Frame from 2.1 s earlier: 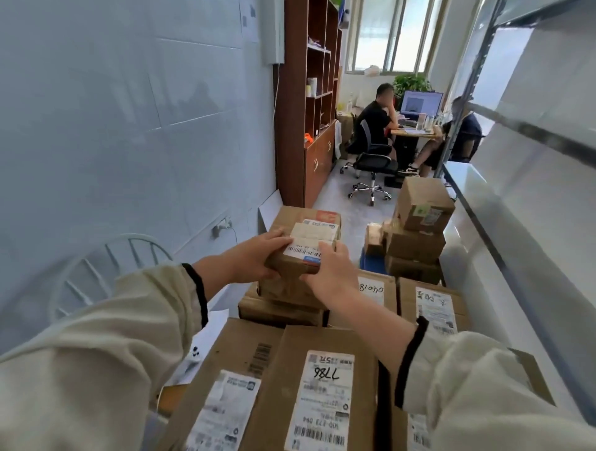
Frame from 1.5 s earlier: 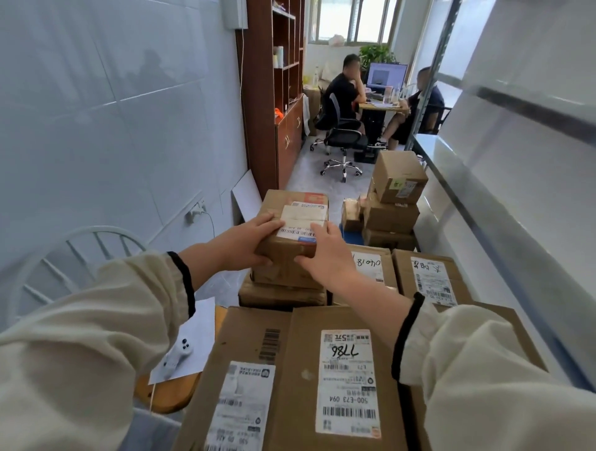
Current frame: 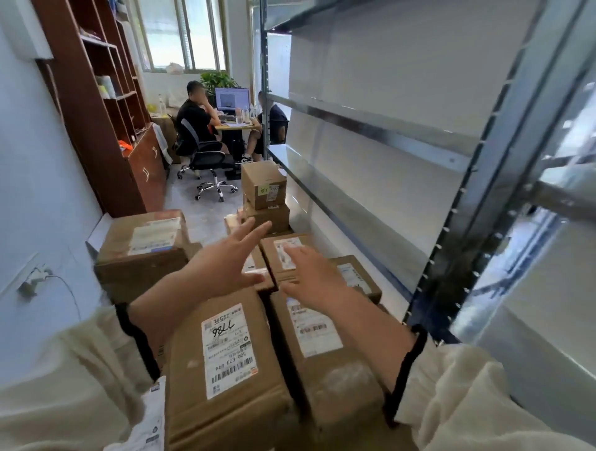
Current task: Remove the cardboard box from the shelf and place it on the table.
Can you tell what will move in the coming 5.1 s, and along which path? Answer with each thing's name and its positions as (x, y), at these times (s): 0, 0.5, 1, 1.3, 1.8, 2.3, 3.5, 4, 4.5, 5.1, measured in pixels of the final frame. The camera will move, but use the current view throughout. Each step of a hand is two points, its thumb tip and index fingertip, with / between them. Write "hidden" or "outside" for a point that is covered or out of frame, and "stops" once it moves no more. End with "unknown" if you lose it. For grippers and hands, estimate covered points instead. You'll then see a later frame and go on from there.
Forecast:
flat cardboard box with handwritten label: hidden hidden hidden hidden hidden hidden hidden hidden outside (391, 276)
left hand: (266, 278)/(270, 218) outside unknown
right hand: (276, 282)/(281, 242) outside unknown

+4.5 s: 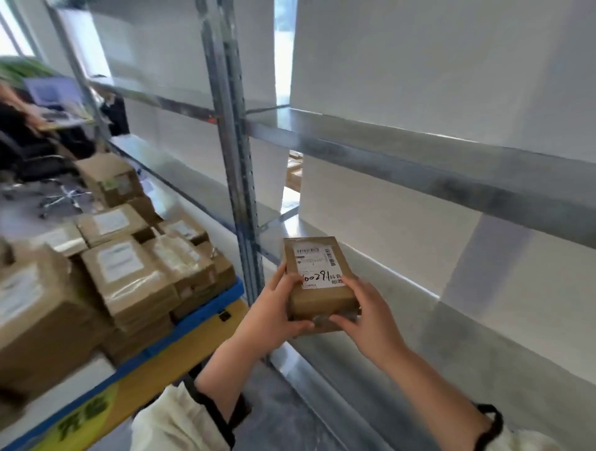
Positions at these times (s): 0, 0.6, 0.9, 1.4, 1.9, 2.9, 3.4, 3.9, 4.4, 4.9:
flat cardboard box with handwritten label: (319, 279) (150, 206) (72, 202) (22, 213) (19, 222) (23, 229) stops
left hand: (315, 324)/(307, 273) (152, 234)/(133, 203) (70, 225)/(49, 197) (21, 233)/(10, 212) (13, 239)/(10, 220) (103, 220)/(102, 184) (306, 243)/(318, 206) outside unknown
right hand: (329, 318)/(338, 277) (162, 229)/(162, 196) (83, 219)/(81, 190) (39, 227)/(31, 202) (33, 237)/(32, 214) (121, 222)/(124, 194) (341, 254)/(355, 223) outside unknown

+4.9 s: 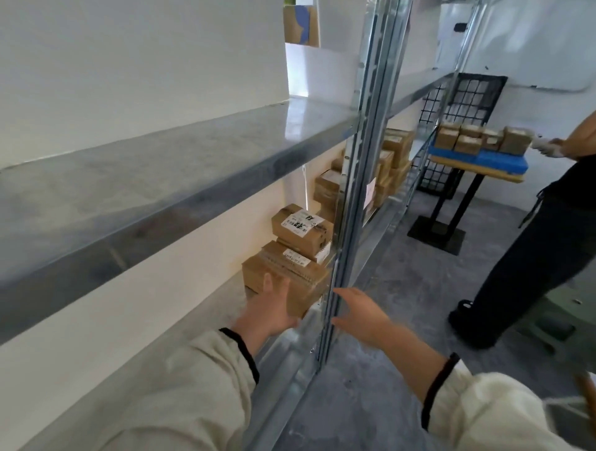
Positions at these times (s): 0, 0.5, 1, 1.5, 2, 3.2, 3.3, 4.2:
taped cardboard box with narrow label: (286, 275) (285, 272) (283, 274) (266, 288) (107, 433) hidden hidden hidden
left hand: (299, 318)/(287, 270) (310, 300)/(290, 268) (306, 302)/(290, 274) (286, 322)/(268, 287) outside/(97, 436) unknown
right hand: (331, 318)/(332, 285) (312, 290)/(310, 260) (312, 295)/(309, 269) (294, 307)/(287, 275) outside/(143, 409) unknown

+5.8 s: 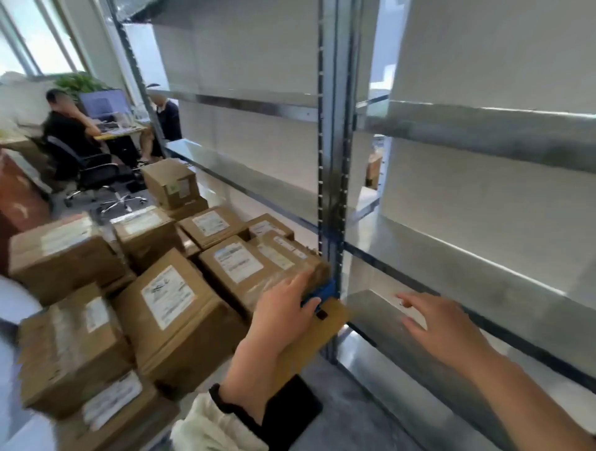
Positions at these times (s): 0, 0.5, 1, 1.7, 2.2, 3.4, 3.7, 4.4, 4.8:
small cardboard box with dark tape stripe: hidden hidden hidden hidden hidden outside outside (219, 311) (143, 286)
right hand: (398, 319)/(392, 293) outside unknown

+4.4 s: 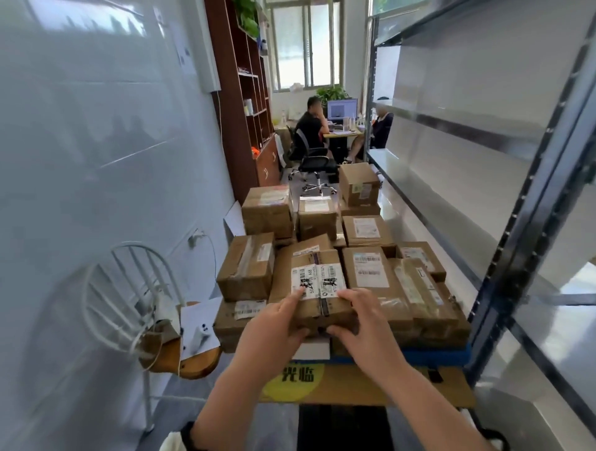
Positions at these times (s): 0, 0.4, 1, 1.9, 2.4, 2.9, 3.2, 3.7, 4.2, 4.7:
small cardboard box with dark tape stripe: (319, 290) (292, 253) (293, 244) (293, 246) (287, 241) stops
left hand: (306, 325)/(300, 279) (279, 271)/(279, 243) (278, 258)/(281, 236) (277, 260)/(280, 238) (321, 267)/(327, 240) outside unknown
right hand: (328, 329)/(333, 294) (293, 269)/(300, 245) (289, 257)/(297, 238) (294, 263)/(303, 238) (353, 288)/(369, 262) unknown

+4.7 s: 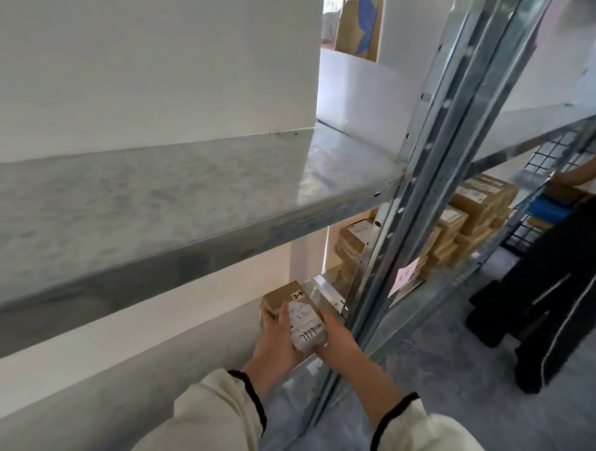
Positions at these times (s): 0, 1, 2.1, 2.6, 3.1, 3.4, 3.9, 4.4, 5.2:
small cardboard box marked 7917: (296, 316) outside hidden hidden hidden hidden hidden hidden hidden
left hand: (312, 347)/(283, 296) outside unknown
right hand: (309, 334)/(313, 305) outside unknown

